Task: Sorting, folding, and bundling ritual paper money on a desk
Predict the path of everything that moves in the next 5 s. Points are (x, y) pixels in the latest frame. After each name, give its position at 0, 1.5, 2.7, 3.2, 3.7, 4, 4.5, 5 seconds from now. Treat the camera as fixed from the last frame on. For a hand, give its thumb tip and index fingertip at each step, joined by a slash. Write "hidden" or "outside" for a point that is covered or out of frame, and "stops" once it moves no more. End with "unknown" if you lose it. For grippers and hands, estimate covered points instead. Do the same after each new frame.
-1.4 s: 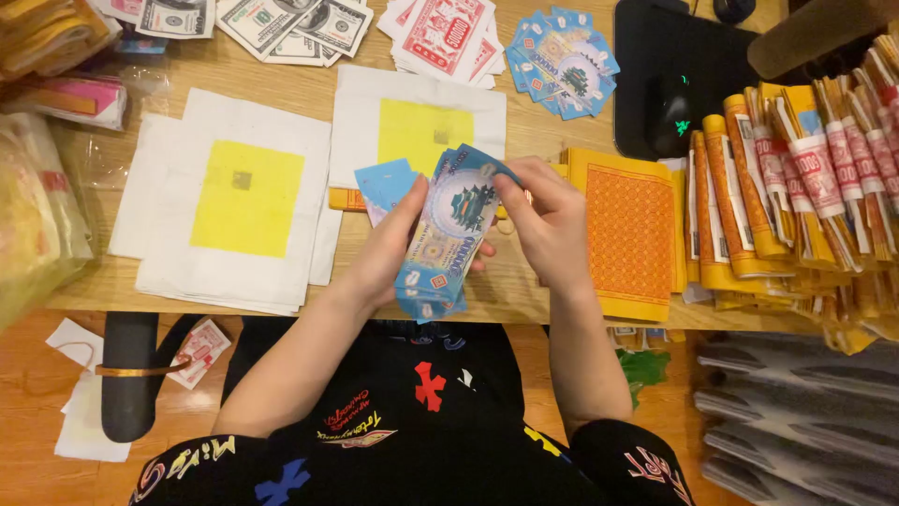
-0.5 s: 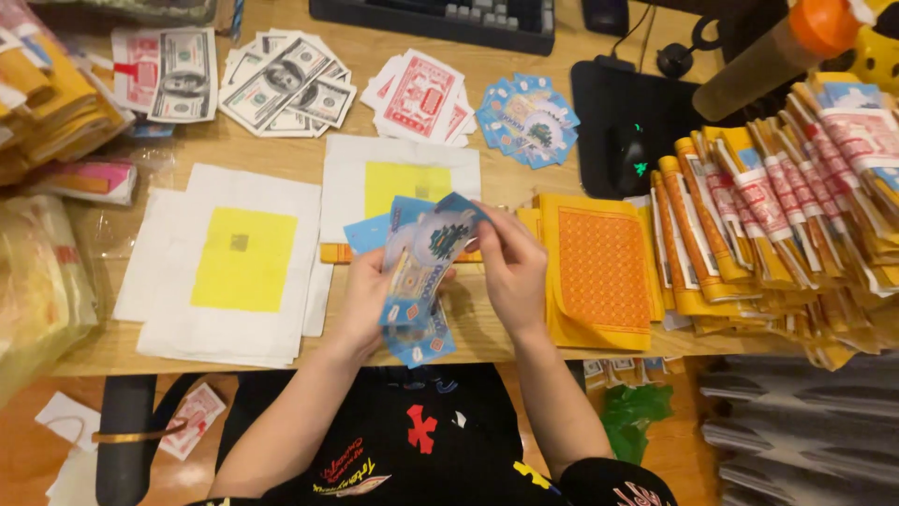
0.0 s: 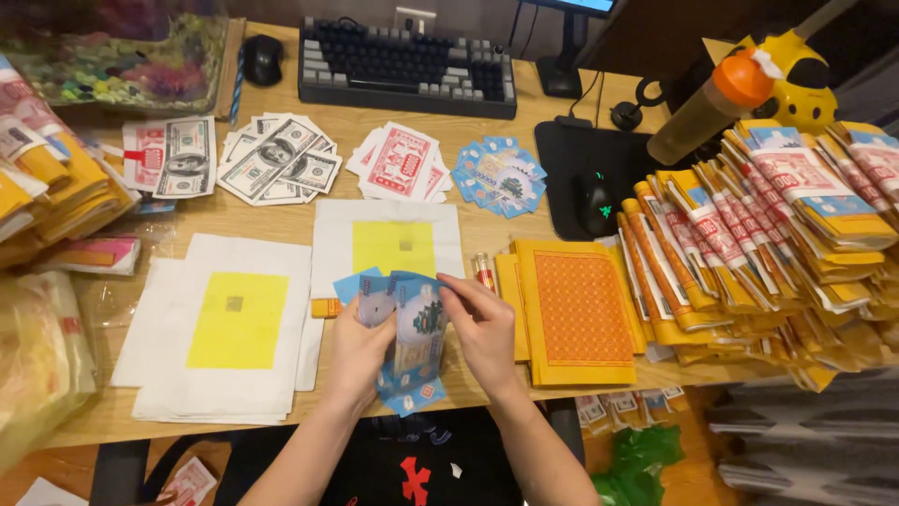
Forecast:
stack of blue paper banknotes: (382, 335) (382, 335) (382, 335) (382, 335) (333, 308) (322, 334) (298, 321) (295, 291)
thin bunch of blue paper banknotes: (413, 326) (380, 313) (392, 300) (521, 163) (501, 178) stops
left hand: (422, 303)/(407, 298) (394, 305)/(400, 266) (399, 298)/(424, 295) (402, 343)/(408, 341) (407, 384)/(402, 376) (405, 387)/(404, 373) (397, 363)/(397, 355) (393, 287)/(413, 275)
right hand: (441, 290)/(439, 273) (386, 405)/(379, 346) (423, 270)/(429, 228) (538, 157)/(538, 156) (405, 284)/(401, 281) (362, 298)/(344, 257) (398, 302)/(393, 287) (392, 274)/(388, 249)

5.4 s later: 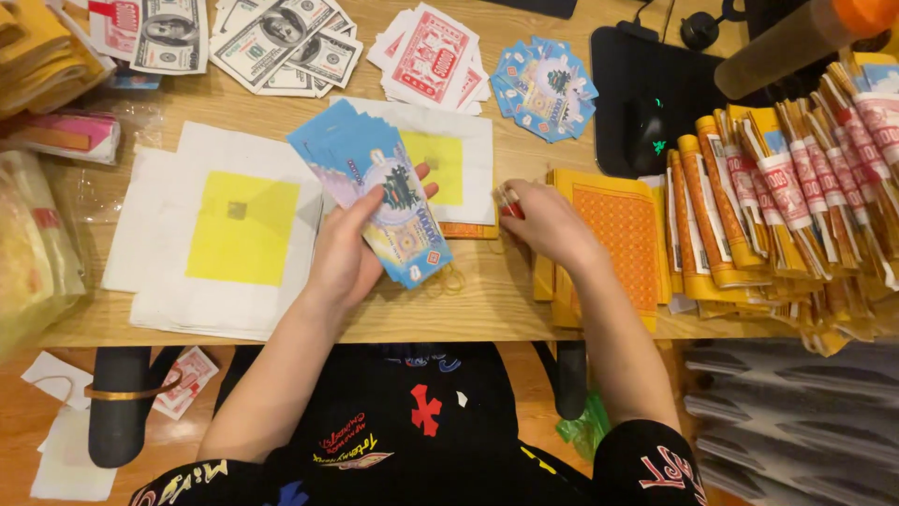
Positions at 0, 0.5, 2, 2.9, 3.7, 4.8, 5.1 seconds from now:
stack of blue paper banknotes: (374, 194) (457, 237) (461, 397) hidden hidden hidden (347, 457)
red lighter: (510, 204) (432, 228) hidden hidden hidden hidden (373, 258)
left hand: (386, 188)/(406, 165) (319, 187)/(415, 180) (358, 185)/(415, 153) (336, 199)/(392, 123) (311, 202)/(357, 122) (322, 234)/(372, 143) (300, 227)/(354, 134)
right hand: (502, 226)/(504, 192) (414, 247)/(424, 220) (396, 270)/(382, 260) (388, 248)/(380, 243) (382, 257)/(370, 254) (372, 276)/(378, 262) (372, 281)/(385, 262)

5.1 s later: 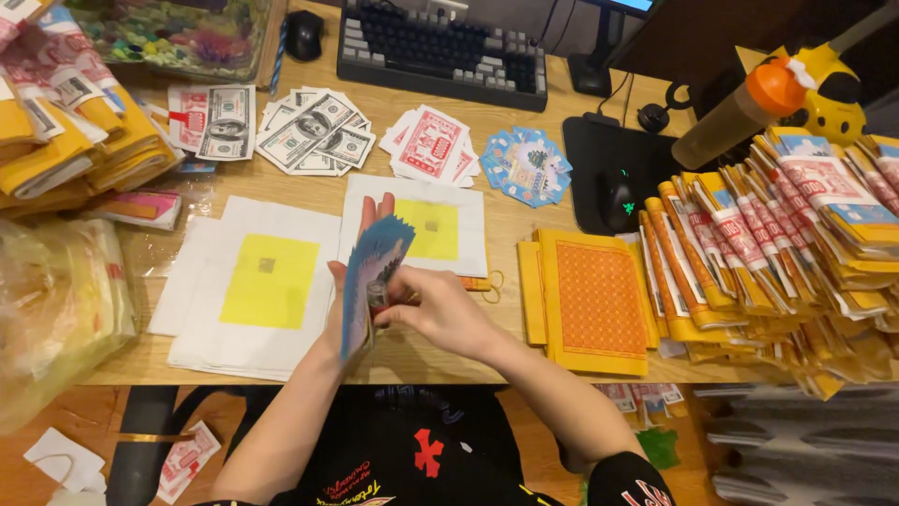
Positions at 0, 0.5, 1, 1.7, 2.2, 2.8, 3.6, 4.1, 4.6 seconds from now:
stack of blue paper banknotes: (372, 278) (364, 280) (366, 278) (370, 274) (366, 273) (352, 277) (398, 248) (381, 210) (451, 235)
red lighter: (382, 295) (379, 287) (382, 298) (376, 286) (378, 281) (381, 290) (404, 264) (447, 272) hidden
left hand: (325, 262)/(368, 196) (325, 262)/(366, 194) (333, 249)/(372, 201) (320, 245)/(370, 201) (326, 252)/(370, 196) (355, 258)/(375, 237) (402, 252)/(387, 239) (384, 244)/(375, 244) (451, 276)/(430, 282)
right hand: (380, 317)/(392, 301) (381, 293)/(378, 287) (383, 315)/(386, 301) (376, 304)/(379, 282) (380, 294)/(380, 278) (385, 303)/(398, 293) (394, 278)/(403, 252) (433, 277)/(438, 258) (458, 263)/(462, 243)

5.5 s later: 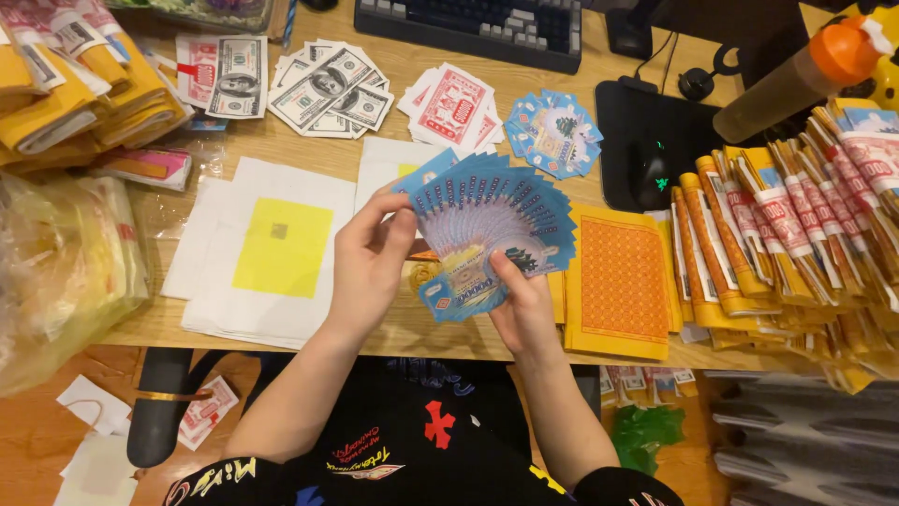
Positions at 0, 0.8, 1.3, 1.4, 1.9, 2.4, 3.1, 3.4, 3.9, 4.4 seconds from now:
stack of blue paper banknotes: (486, 232) (481, 236) (479, 269) (480, 277) (483, 345) (428, 264) (432, 224) (468, 228) (471, 235) (483, 233)
thin bunch of blue paper banknotes: hidden hidden (435, 213) (427, 215) (479, 272) (613, 117) (554, 133) stops
left hand: (407, 212)/(420, 209) (416, 214)/(417, 203) (468, 268)/(472, 253) (465, 262)/(473, 251) (475, 322)/(489, 313) (406, 259)/(407, 246) (418, 223)/(415, 224) (453, 231)/(449, 238) (423, 205)/(428, 212) (436, 240)/(445, 209)
right hand: (495, 248)/(495, 228) (488, 255)/(488, 235) (486, 268)/(486, 244) (571, 285)/(500, 233) (473, 261)/(469, 247) (660, 120)/(665, 124) (571, 151)/(562, 147) (470, 228)/(478, 204) (474, 236)/(485, 211) (479, 236)/(488, 209)

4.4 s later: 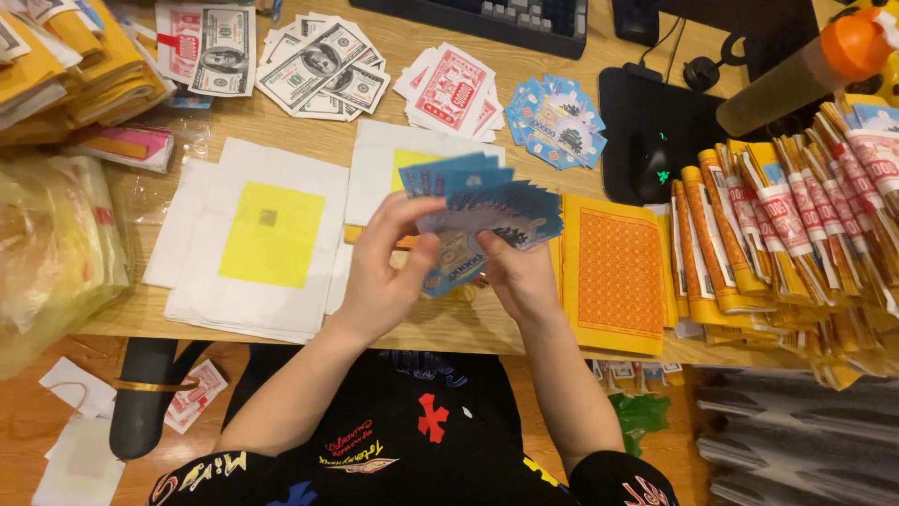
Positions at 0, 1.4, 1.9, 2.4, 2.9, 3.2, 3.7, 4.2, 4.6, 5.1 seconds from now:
stack of blue paper banknotes: (483, 225) (461, 248) (453, 218) (410, 199) (417, 205) (420, 207) (435, 200) (481, 214) (487, 217) (493, 284)
thin bunch of blue paper banknotes: (452, 174) (608, 206) (500, 226) (620, 113) (602, 105) (579, 118) (565, 120) stops
thin bunch of blue paper banknotes: hidden hidden hidden hidden hidden hidden hidden hidden (455, 163) (474, 243)
left hand: (434, 232)/(444, 200) (444, 246)/(434, 243) (467, 231)/(467, 216) (402, 204)/(402, 188) (414, 206)/(409, 196) (415, 208)/(411, 197) (433, 203)/(427, 193) (435, 193)/(435, 208) (444, 212)/(431, 177) (478, 280)/(493, 267)
right hand: (478, 227)/(488, 199) (630, 179)/(636, 132) (513, 187)/(486, 183) (648, 107)/(655, 105) (620, 135)/(625, 135) (591, 146)/(594, 149) (539, 178)/(509, 169) (480, 218)/(479, 210) (482, 220)/(484, 202) (580, 252)/(521, 165)

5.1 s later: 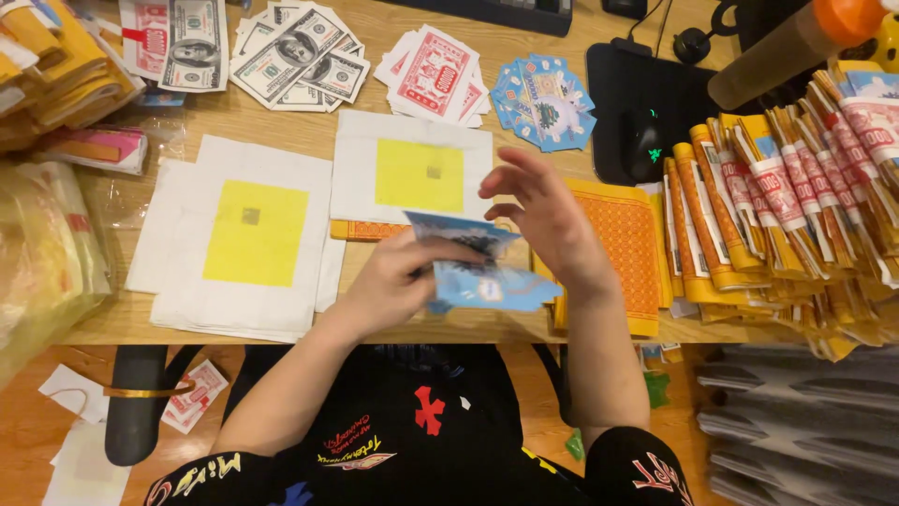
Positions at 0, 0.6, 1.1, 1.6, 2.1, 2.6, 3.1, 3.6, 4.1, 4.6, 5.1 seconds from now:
stack of blue paper banknotes: (480, 274) (478, 303) (484, 293) (408, 232) (412, 222) (456, 220) (466, 233) (465, 237) (458, 256) (464, 267) (402, 208)
thin bunch of blue paper banknotes: (458, 233) (490, 234) (524, 201) (620, 88) (550, 99) (553, 104) (553, 104) (553, 104) (553, 104) (553, 104) hidden
thin bunch of blue paper banknotes: hidden hidden hidden hidden hidden hidden hidden (445, 177) (440, 194) (469, 228) (566, 96)
left hand: (465, 271)/(479, 256) (476, 286)/(491, 273) (472, 278)/(487, 267) (402, 227)/(403, 215) (408, 214)/(406, 208) (452, 222)/(444, 216) (431, 201)/(430, 223) (427, 206)/(420, 182) (438, 241)/(455, 226) (443, 266)/(457, 252) (391, 210)/(392, 200)
right hand: (567, 237)/(505, 150) (465, 235)/(438, 171) (534, 167)/(519, 134) (653, 78)/(651, 88) (576, 86)/(587, 82) (457, 232)/(463, 201) (465, 227)/(468, 211) (460, 229)/(461, 211) (519, 227)/(481, 210) (477, 230)/(472, 211) (598, 112)/(606, 119)

